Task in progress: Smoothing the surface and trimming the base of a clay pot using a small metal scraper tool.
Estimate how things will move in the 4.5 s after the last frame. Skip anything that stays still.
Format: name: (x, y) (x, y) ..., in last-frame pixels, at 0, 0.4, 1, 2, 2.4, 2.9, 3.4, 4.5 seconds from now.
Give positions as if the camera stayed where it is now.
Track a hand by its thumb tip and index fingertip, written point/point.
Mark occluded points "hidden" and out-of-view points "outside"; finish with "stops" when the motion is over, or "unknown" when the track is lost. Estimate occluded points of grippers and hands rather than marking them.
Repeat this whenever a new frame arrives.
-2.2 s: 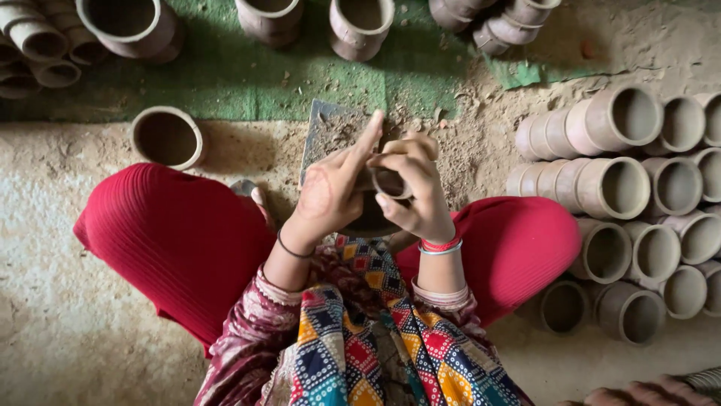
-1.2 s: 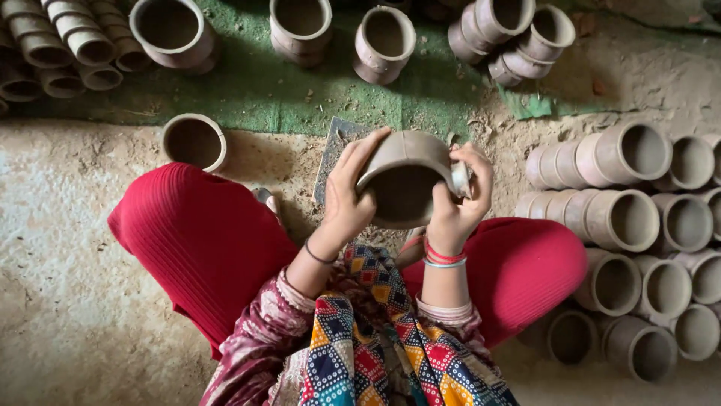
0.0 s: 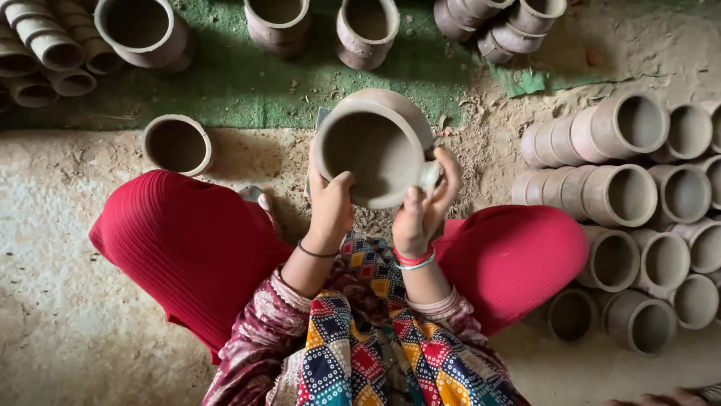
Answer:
wide clay pot: (374, 148) (390, 192) (384, 163) (383, 172) (384, 173) (373, 165) (403, 181) (388, 172)
metal ring scraper: (429, 177) (439, 183) hidden (404, 192) (399, 205) (395, 201) hidden (426, 192)
left hand: (351, 179)/(330, 128) (354, 187)/(374, 139) (385, 184)/(379, 174) (376, 179)/(366, 198) (352, 165)/(357, 189) (317, 150)/(338, 157) (363, 179)/(356, 197) (392, 191)/(372, 202)
right hand: (413, 186)/(441, 150) (427, 194)/(437, 159) (417, 153)/(387, 134) (377, 197)/(408, 162) (377, 210)/(404, 176) (373, 209)/(392, 172) (461, 166)/(441, 144) (399, 200)/(431, 159)

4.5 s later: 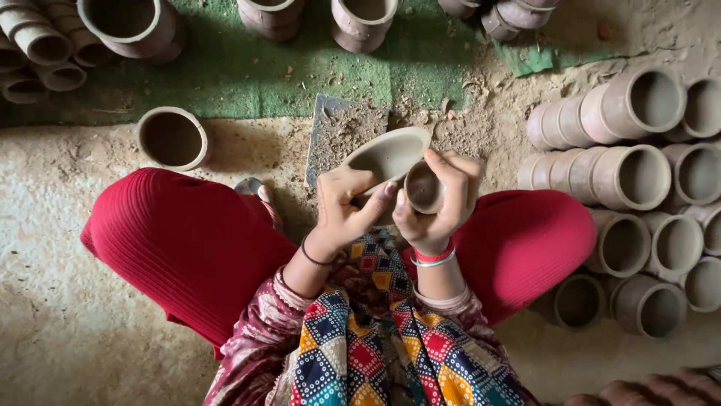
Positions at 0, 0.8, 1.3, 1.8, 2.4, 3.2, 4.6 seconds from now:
wide clay pot: (386, 167) (383, 164) (375, 156) (397, 201) (384, 194) (383, 173) (380, 182)
metal ring scraper: (426, 187) (404, 191) (462, 161) (469, 184) (454, 188) (444, 160) (450, 188)
left hand: (390, 186)/(370, 197) (340, 154)/(344, 178) (314, 133)/(343, 121) (332, 224)/(377, 160) (310, 169)/(356, 153) (413, 228)/(419, 197) (339, 232)/(381, 189)
right hand: (398, 197)/(431, 153) (378, 200)/(409, 162) (462, 181)/(483, 138) (470, 205)/(458, 164) (449, 215)/(440, 167) (447, 182)/(429, 140) (448, 227)/(447, 165)

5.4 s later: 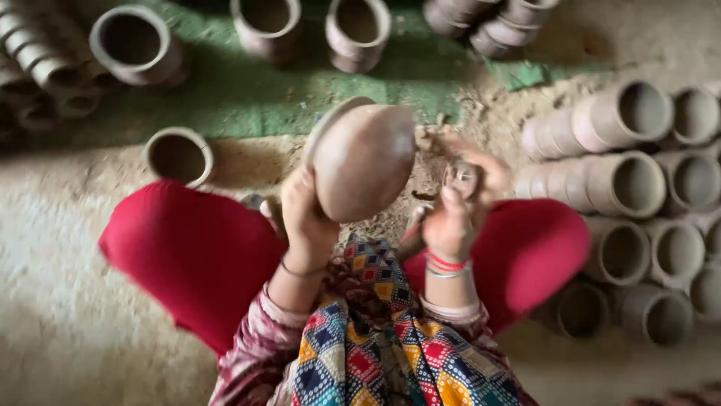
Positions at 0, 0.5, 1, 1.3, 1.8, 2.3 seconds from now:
wide clay pot: (360, 159) (367, 167) (368, 170) (377, 172) (399, 212) (425, 240)
metal ring scraper: (462, 179) (452, 169) (433, 195) (435, 193) (468, 170) (486, 170)
left hand: (323, 179)/(345, 163) (309, 155)/(337, 137) (303, 162)/(339, 144) (307, 162)/(346, 144) (345, 178)/(354, 192) (373, 227)/(385, 215)
right hand: (450, 180)/(472, 157) (438, 184)/(462, 148) (416, 230)/(450, 162) (424, 225)/(462, 163) (490, 186)/(477, 152) (513, 167)/(486, 140)

